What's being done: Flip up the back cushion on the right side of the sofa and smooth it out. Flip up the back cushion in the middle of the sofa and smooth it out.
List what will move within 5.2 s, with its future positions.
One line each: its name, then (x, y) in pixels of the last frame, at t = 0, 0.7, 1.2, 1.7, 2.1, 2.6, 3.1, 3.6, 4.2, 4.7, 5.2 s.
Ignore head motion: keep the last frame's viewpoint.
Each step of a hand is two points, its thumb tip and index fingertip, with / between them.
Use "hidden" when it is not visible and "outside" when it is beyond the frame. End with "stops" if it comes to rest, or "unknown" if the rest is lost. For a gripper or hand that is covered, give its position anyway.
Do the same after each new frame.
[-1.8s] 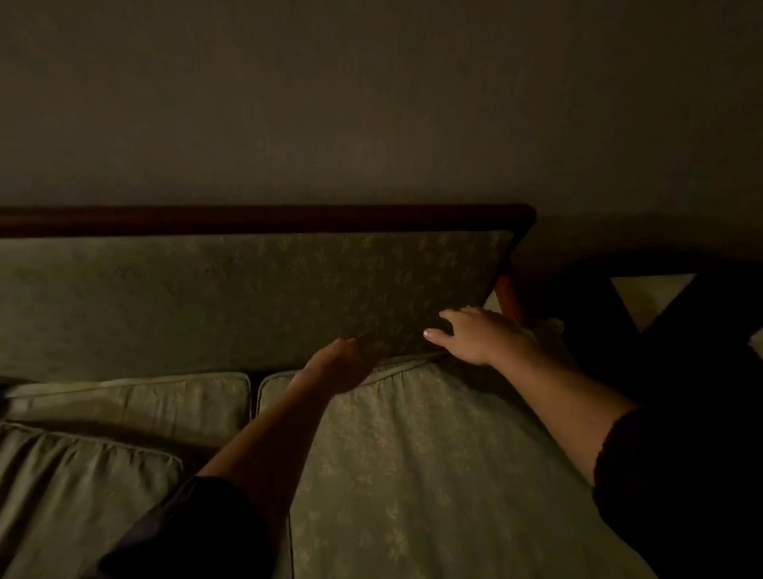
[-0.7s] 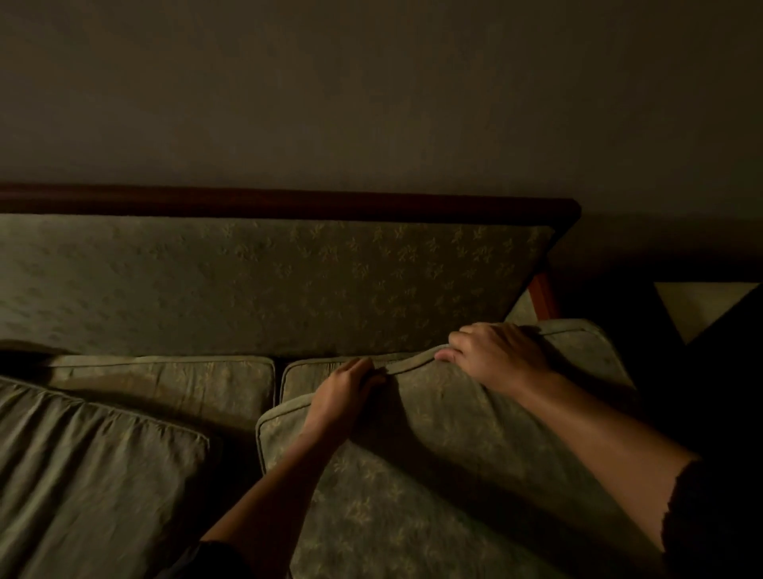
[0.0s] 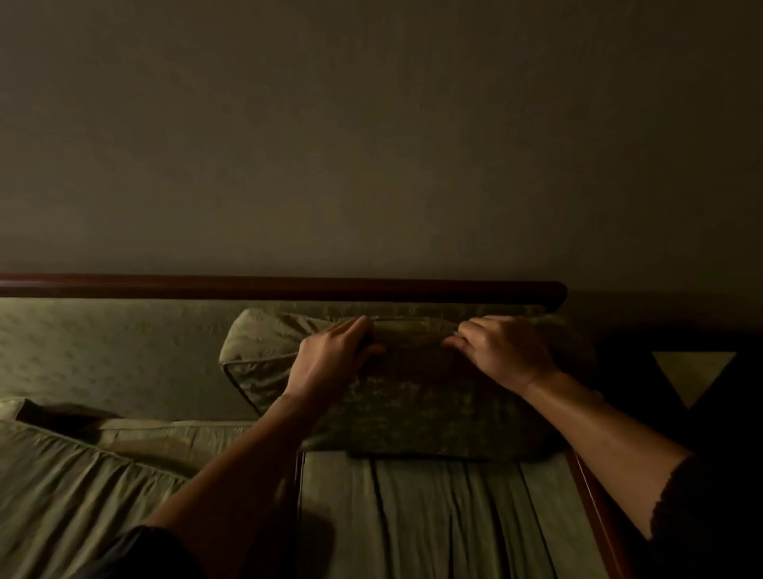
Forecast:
green patterned back cushion: (66, 501) (66, 501) (66, 501) (66, 501) (66, 501) (66, 501) outside (56, 559) outside outside outside
left hand: (382, 344)/(366, 339) (415, 331)/(408, 320) (398, 334)/(389, 303) (375, 328)/(364, 295) (186, 380)/(174, 345) outside/(3, 464) (79, 464)/(92, 438) (108, 455)/(106, 454) (45, 525)/(68, 483) outside outside
right hand: (445, 340)/(468, 348) (479, 333)/(483, 336) (462, 328)/(465, 306) (450, 330)/(458, 299) (265, 368)/(275, 328) (75, 493)/(114, 463) (137, 471)/(165, 454) (154, 474)/(175, 473) (90, 554)/(120, 510) outside outside

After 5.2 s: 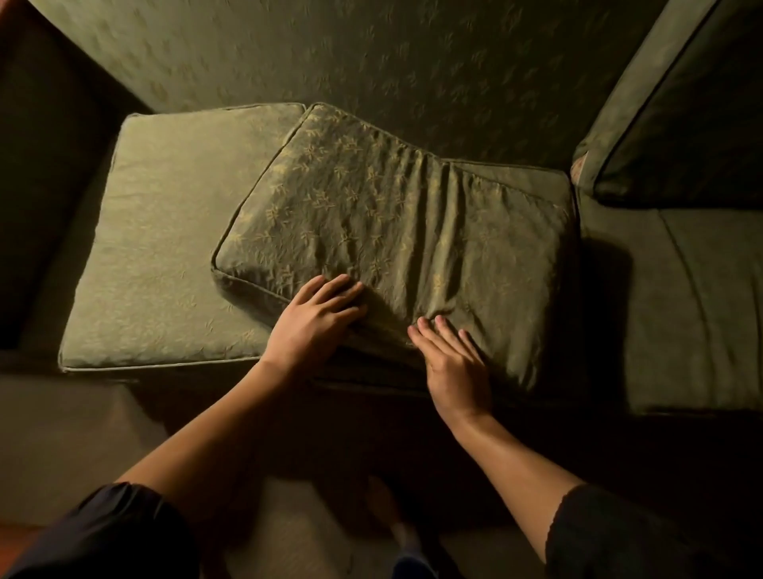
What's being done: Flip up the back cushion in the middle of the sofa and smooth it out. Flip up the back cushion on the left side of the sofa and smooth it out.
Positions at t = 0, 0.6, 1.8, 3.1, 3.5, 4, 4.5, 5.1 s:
green patterned back cushion: (393, 245) (462, 173) (504, 8) (511, 13) outside outside stops
green patterned back cushion: (167, 233) (167, 233) (167, 233) (167, 233) (167, 233) (167, 233) (167, 233) (250, 256)
left hand: (348, 330)/(364, 305) (429, 131)/(438, 126) outside outside outside (161, 75)/(142, 62) (81, 230)/(69, 239) (86, 247)/(99, 256)
right hand: (432, 351)/(413, 324) (550, 135)/(528, 122) outside outside outside (249, 77)/(247, 29) (115, 196)/(109, 170) (93, 220)/(106, 215)

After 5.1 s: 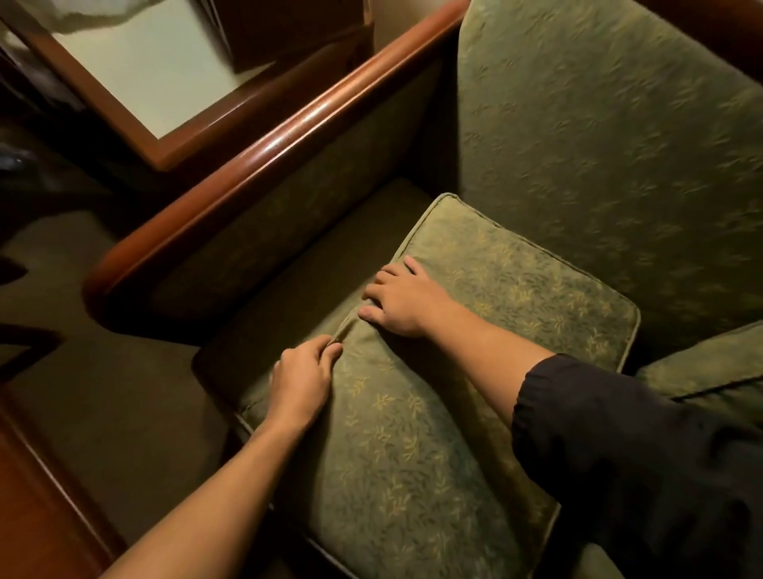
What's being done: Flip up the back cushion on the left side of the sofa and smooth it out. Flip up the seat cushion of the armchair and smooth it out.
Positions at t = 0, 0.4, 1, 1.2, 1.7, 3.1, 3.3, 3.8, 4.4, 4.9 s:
green patterned back cushion: (447, 394) (461, 378) (583, 334) (624, 222) (589, 179) (582, 197) (581, 193) (581, 193) (581, 193) hidden
left hand: (338, 340)/(339, 351) (388, 259)/(392, 257) (603, 121)/(617, 116) (711, 0)/(727, 9) (633, 2)/(656, 10) (677, 95)/(700, 19) (660, 126)/(641, 47) (312, 384)/(273, 288) unknown
right hand: (358, 306)/(363, 287) (434, 238)/(441, 234) (693, 161)/(739, 147) outside outside outside outside (454, 398)/(496, 312) outside unknown

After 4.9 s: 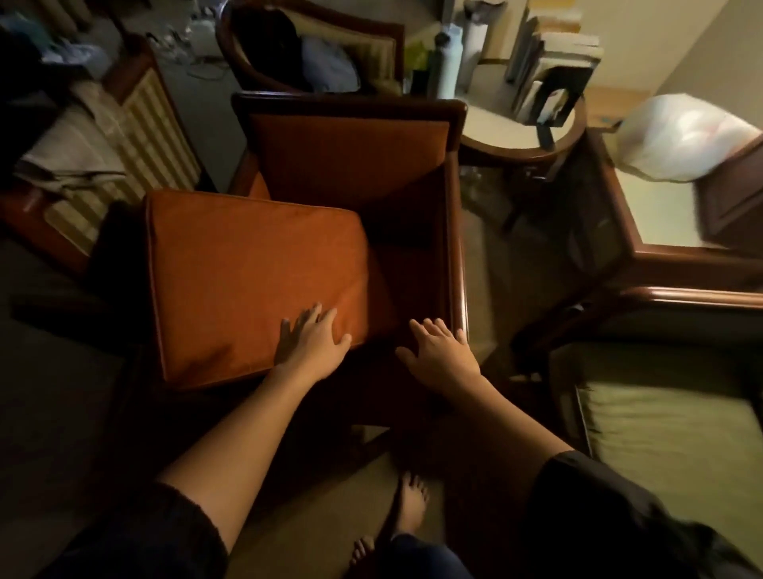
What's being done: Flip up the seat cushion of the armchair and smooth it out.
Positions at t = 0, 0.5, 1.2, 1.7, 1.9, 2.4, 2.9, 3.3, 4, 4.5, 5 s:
orange armchair cushion: (256, 286) (256, 286) (257, 298) (261, 290) (267, 290) (294, 307) (303, 288) (300, 289) (305, 280) (302, 251) (327, 193)
left hand: (349, 331)/(332, 304) (270, 269)/(257, 250) (267, 201)/(254, 199) (267, 194)/(260, 199) (276, 188)/(273, 194) (314, 223)/(322, 212) (299, 308)/(307, 280) (282, 373)/(293, 322) (281, 324)/(299, 316) (295, 168)/(310, 178) (289, 120)/(295, 121)
right hand: (400, 343)/(414, 313) (332, 271)/(348, 249) (300, 199)/(311, 189) (300, 205)/(301, 207) (314, 198)/(316, 202) (349, 260)/(362, 238) (319, 326)/(343, 305) (318, 375)/(338, 335) (353, 339)/(347, 328) (377, 205)/(369, 208) (360, 122)/(357, 133)

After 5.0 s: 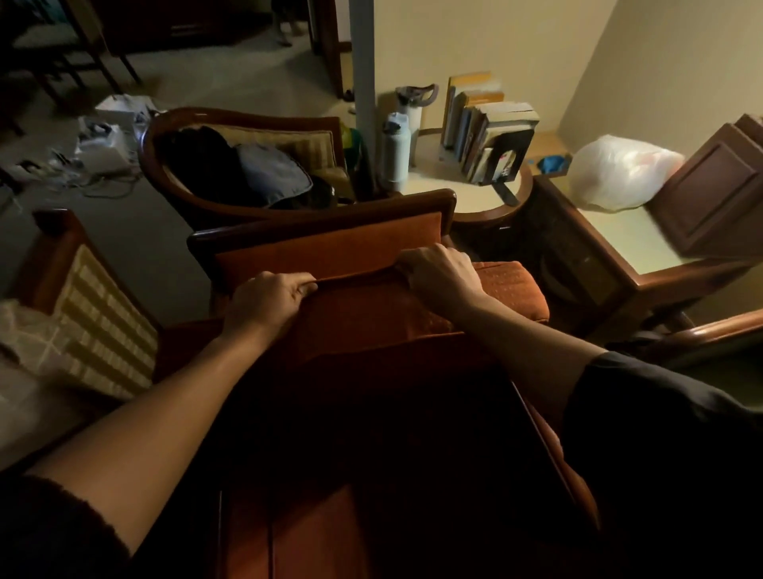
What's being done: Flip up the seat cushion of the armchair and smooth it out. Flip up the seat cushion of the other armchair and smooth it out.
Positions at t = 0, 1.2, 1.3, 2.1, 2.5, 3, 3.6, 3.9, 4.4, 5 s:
orange armchair cushion: (364, 340) (347, 296) (348, 295) (345, 291) (345, 294) (339, 298) (339, 298) hidden hidden hidden
left hand: (313, 281)/(315, 275) (290, 236)/(297, 242) (291, 232)/(294, 236) (310, 258)/(301, 236) (311, 257)/(301, 236) (350, 293)/(334, 266) outside/(593, 541) outside unknown
right hand: (402, 261)/(396, 271) (358, 216)/(357, 226) (360, 213)/(359, 224) (358, 247)/(361, 225) (356, 249)/(358, 222) (401, 291)/(418, 268) outside outside unknown

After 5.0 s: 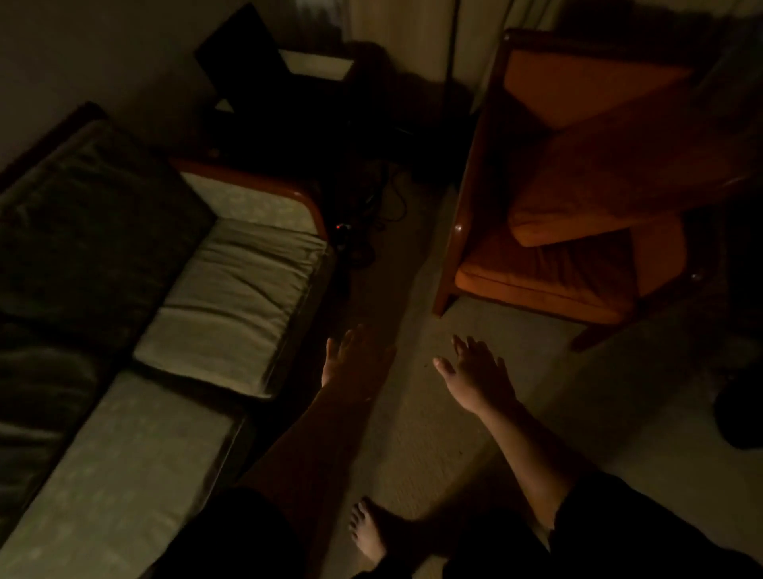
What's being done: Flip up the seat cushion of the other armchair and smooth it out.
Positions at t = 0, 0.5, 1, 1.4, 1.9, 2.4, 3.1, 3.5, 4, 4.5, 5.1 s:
orange armchair cushion: (626, 167) (626, 167) (626, 167) (626, 167) (627, 163) (634, 153) (600, 134) (598, 131) (597, 110) (588, 107) (588, 108)
left hand: (391, 361)/(379, 330) (501, 236)/(480, 227) (553, 190)/(536, 200) (589, 198)/(573, 180) (591, 226)/(576, 197) (571, 204)/(575, 191) (585, 92)/(578, 98) (587, 86)/(583, 90) (595, 55)/(588, 49) (579, 67)/(581, 44) (577, 67)/(579, 45)
right hand: (436, 353)/(457, 331) (538, 256)/(553, 246) (607, 196)/(620, 182) (635, 196)/(641, 168) (635, 202)/(633, 189) (638, 178)/(631, 176) (640, 93)/(640, 100) (643, 89)/(644, 89) (621, 89)/(637, 61) (617, 66)/(630, 50) (612, 66)/(626, 54)

